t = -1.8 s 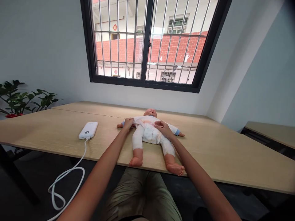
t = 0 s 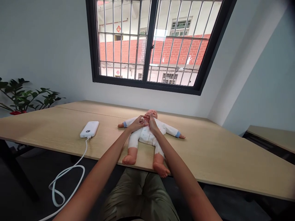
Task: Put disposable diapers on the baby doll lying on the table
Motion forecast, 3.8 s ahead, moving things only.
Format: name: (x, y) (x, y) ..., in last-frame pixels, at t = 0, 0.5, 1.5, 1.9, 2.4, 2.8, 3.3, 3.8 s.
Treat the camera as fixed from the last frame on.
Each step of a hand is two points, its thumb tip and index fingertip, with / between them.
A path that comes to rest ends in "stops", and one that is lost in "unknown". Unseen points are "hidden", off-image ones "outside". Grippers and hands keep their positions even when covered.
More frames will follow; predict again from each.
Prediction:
left hand: (149, 125)/(148, 118) (147, 127)/(143, 122) (144, 125)/(142, 125) (145, 127)/(140, 126) (147, 128)/(138, 126) (147, 127)/(142, 127) (163, 136)/(164, 136) (161, 136)/(161, 135)
right hand: (152, 112)/(145, 115) (154, 111)/(146, 115) (143, 124)/(148, 124) (146, 126)/(148, 124) (162, 118)/(163, 117) (165, 134)/(163, 130) (165, 128)/(164, 123) (156, 129)/(155, 125)

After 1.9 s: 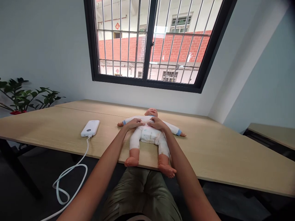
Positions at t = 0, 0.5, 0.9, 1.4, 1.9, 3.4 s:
left hand: (146, 125)/(141, 125) (148, 126)/(138, 124) (148, 126)/(142, 126) (164, 134)/(165, 134) (162, 134)/(162, 133) (157, 128)/(155, 126)
right hand: (146, 125)/(149, 123) (163, 116)/(164, 116) (166, 132)/(164, 128) (166, 127)/(165, 122) (157, 127)/(156, 123) (163, 120)/(164, 121)

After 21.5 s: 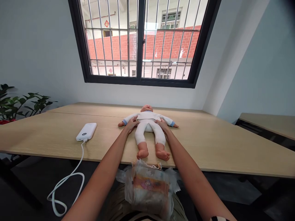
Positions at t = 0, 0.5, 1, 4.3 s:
white disposable diaper: (149, 189) (149, 189) (149, 189) (191, 173)
left hand: (141, 122)/(140, 117) (140, 123)/(138, 122) (139, 115)/(135, 115) (129, 147)/(129, 147)

